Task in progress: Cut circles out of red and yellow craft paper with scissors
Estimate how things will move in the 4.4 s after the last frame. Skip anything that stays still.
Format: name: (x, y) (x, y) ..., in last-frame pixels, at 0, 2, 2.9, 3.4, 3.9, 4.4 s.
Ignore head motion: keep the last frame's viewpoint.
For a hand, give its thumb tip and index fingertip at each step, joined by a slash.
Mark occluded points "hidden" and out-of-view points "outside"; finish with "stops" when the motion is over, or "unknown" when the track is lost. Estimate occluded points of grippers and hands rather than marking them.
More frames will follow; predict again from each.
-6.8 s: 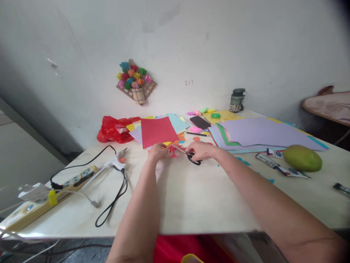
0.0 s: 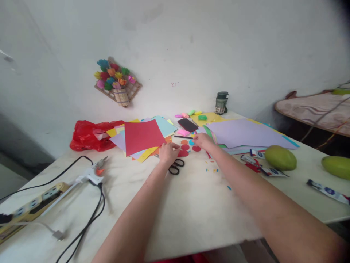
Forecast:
left hand: (179, 148)/(179, 148) (176, 142)/(178, 145) (131, 150)/(127, 149) (129, 151)/(125, 148) (130, 146)/(129, 145) (130, 144)/(130, 143)

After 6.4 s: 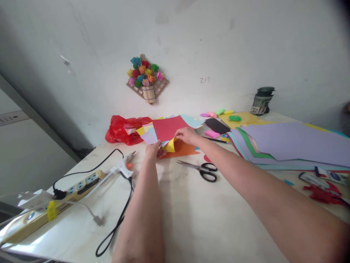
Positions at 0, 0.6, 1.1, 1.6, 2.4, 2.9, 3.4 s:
black-handled scissors: (200, 169) (200, 169) (200, 169) (200, 169) (200, 169) (194, 165) (212, 158)
yellow paper sheet: (170, 145) (176, 127) (178, 75) (174, 122) (174, 140) (174, 139) (171, 139)
stack of colored paper with red top sheet: (168, 129) (155, 134) (176, 134) (184, 127) stops
left hand: (161, 142)/(161, 144) (162, 143)/(163, 138) (162, 143)/(159, 139) (152, 133)/(156, 133) (167, 147)/(165, 141) (163, 147)/(161, 142) (160, 147)/(158, 141)
right hand: (177, 137)/(174, 137) (177, 114)/(182, 114) (208, 49)/(211, 52) (187, 125)/(182, 122) (193, 152)/(187, 151) (205, 171)/(199, 165) (223, 164)/(207, 158)

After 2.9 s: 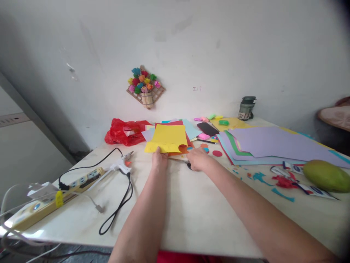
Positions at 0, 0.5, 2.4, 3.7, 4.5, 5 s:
black-handled scissors: (186, 162) (200, 155) (185, 150) (190, 149) stops
yellow paper sheet: (168, 138) (166, 138) (163, 141) (172, 142) (173, 141) (175, 142)
left hand: (159, 146)/(157, 142) (156, 146)/(154, 141) (162, 143)/(162, 138) (166, 144)/(164, 141) (167, 146)/(165, 142) (168, 147)/(166, 142)
right hand: (195, 166)/(190, 162) (208, 159)/(196, 155) (177, 148)/(181, 153) (188, 151)/(190, 156) stops

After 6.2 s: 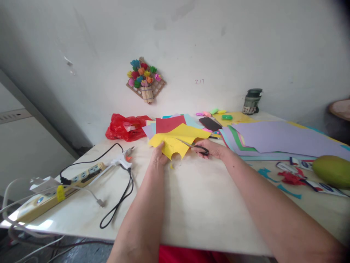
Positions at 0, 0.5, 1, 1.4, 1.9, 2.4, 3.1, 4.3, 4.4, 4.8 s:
right hand: (191, 150)/(198, 152) (190, 149)/(196, 152) (188, 150)/(193, 153) (189, 150)/(189, 142) (191, 149)/(195, 153) stops

